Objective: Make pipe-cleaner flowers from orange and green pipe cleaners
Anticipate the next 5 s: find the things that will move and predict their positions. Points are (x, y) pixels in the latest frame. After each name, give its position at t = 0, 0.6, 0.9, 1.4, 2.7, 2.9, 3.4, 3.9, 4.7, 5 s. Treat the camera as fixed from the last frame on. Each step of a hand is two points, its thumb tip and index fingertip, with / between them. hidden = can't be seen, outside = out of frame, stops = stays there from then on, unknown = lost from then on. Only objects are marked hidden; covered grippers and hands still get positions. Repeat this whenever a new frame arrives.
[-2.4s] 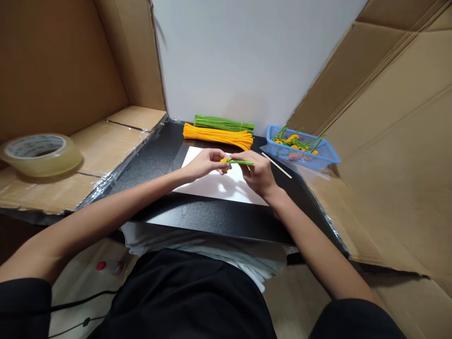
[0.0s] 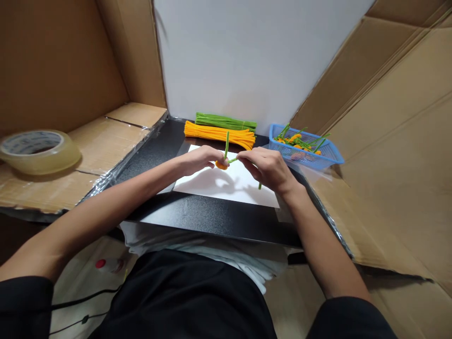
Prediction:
orange pipe-cleaner flower with green stem: (225, 162) (226, 162) (227, 160) (224, 158) (223, 160) (227, 168) (219, 165) (223, 170) (225, 164) (229, 171)
left hand: (224, 163)/(225, 166) (224, 159)/(224, 162) (228, 163)/(226, 166) (229, 161)/(225, 163) (228, 167)/(224, 168) (225, 170)/(223, 171) (220, 166)/(216, 169) (227, 174)/(222, 176) (231, 169)/(227, 170) (224, 176)/(226, 180)
right hand: (241, 159)/(235, 162) (231, 161)/(230, 170) (232, 165)/(227, 166) (233, 162)/(228, 165) (234, 164)/(229, 168) (228, 172)/(233, 176) (264, 147)/(253, 144) (234, 171)/(230, 178) (236, 167)/(231, 173) (235, 179)/(236, 181)

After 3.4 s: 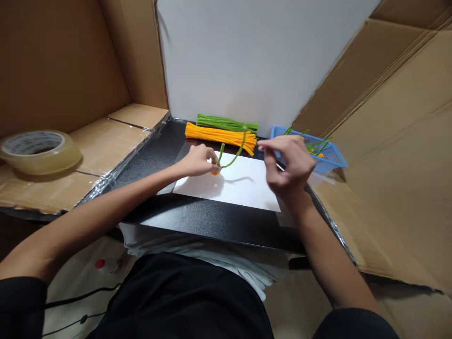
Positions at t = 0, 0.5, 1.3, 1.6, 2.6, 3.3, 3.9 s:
orange pipe-cleaner flower with green stem: (219, 168) (223, 172) (225, 166) (229, 173) (224, 179) (232, 167) (234, 161)
left hand: (219, 168)/(216, 171) (227, 176)/(221, 178) (231, 172)/(227, 173) (224, 178)/(225, 182) (232, 180)/(224, 186) (237, 170)/(229, 162) (239, 163)/(238, 164)
right hand: (265, 150)/(253, 146) (234, 173)/(230, 181) (236, 170)/(231, 176) (234, 182)/(236, 184) (238, 176)/(232, 179) (236, 170)/(236, 171) (232, 167)/(235, 172)

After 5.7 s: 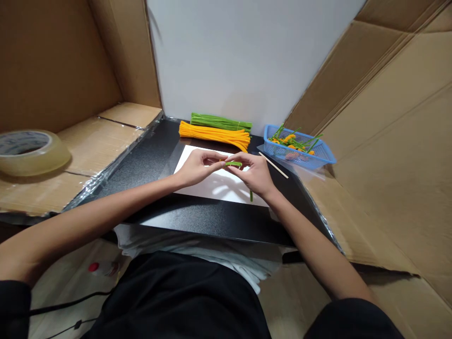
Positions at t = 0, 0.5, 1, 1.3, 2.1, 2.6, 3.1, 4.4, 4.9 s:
left hand: (230, 165)/(233, 159) (230, 167)/(226, 162) (224, 164)/(225, 163) (221, 162)/(224, 164) (226, 165)/(225, 163) (226, 164)/(222, 162) (224, 163)/(225, 164) (227, 159)/(220, 169) (232, 171)/(229, 158)

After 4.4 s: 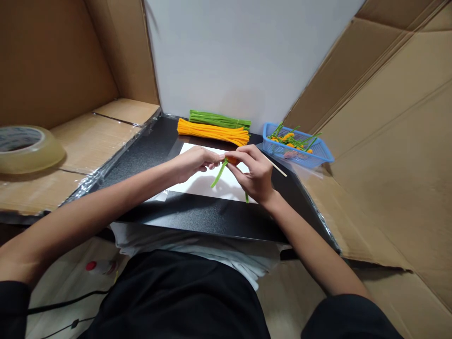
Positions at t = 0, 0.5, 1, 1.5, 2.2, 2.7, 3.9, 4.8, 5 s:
left hand: (227, 157)/(220, 167) (231, 169)/(228, 156) (227, 162)/(226, 157) (227, 170)/(221, 162) (226, 155)/(224, 152) (227, 151)/(224, 155) (231, 161)/(223, 160) (230, 167)/(227, 162) (230, 167)/(225, 163)
right hand: (229, 160)/(225, 156) (225, 166)/(230, 157) (227, 159)/(228, 157) (228, 160)/(227, 162) (230, 159)/(228, 158) (229, 164)/(224, 165) stops

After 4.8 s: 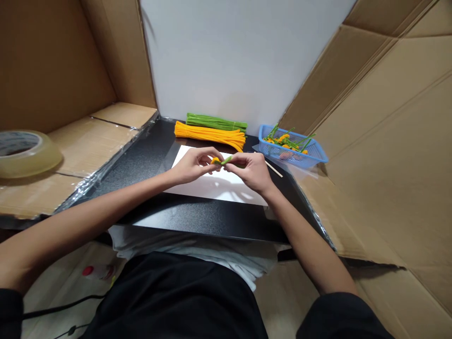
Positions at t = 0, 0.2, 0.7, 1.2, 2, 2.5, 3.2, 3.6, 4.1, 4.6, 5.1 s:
left hand: (225, 168)/(223, 163) (226, 168)/(221, 165) (224, 158)/(216, 156) (222, 157)/(216, 156) (223, 158)/(218, 156) (221, 160)/(218, 161) (222, 165)/(218, 162) (222, 165)/(218, 164) (219, 162)/(220, 163) (216, 159)/(217, 162) (221, 160)/(211, 170)
right hand: (225, 165)/(221, 165) (222, 166)/(222, 165) (226, 162)/(224, 162) (224, 156)/(225, 154) (223, 157)/(225, 156) (223, 167)/(217, 165) (222, 162)/(219, 165) (219, 165)/(220, 164) (222, 168)/(220, 165) (222, 164)/(220, 165) (224, 165)/(216, 168)

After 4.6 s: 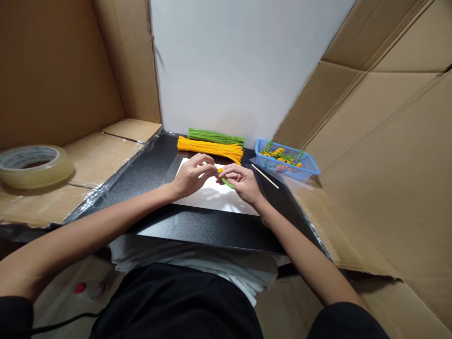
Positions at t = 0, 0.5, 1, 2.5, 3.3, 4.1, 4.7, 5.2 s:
left hand: (216, 172)/(217, 174) (220, 172)/(212, 181) (220, 169)/(215, 170) (220, 171)/(219, 168) (219, 166)/(216, 163) (220, 169)/(221, 167) (224, 178)/(227, 177) (222, 167)/(218, 173)

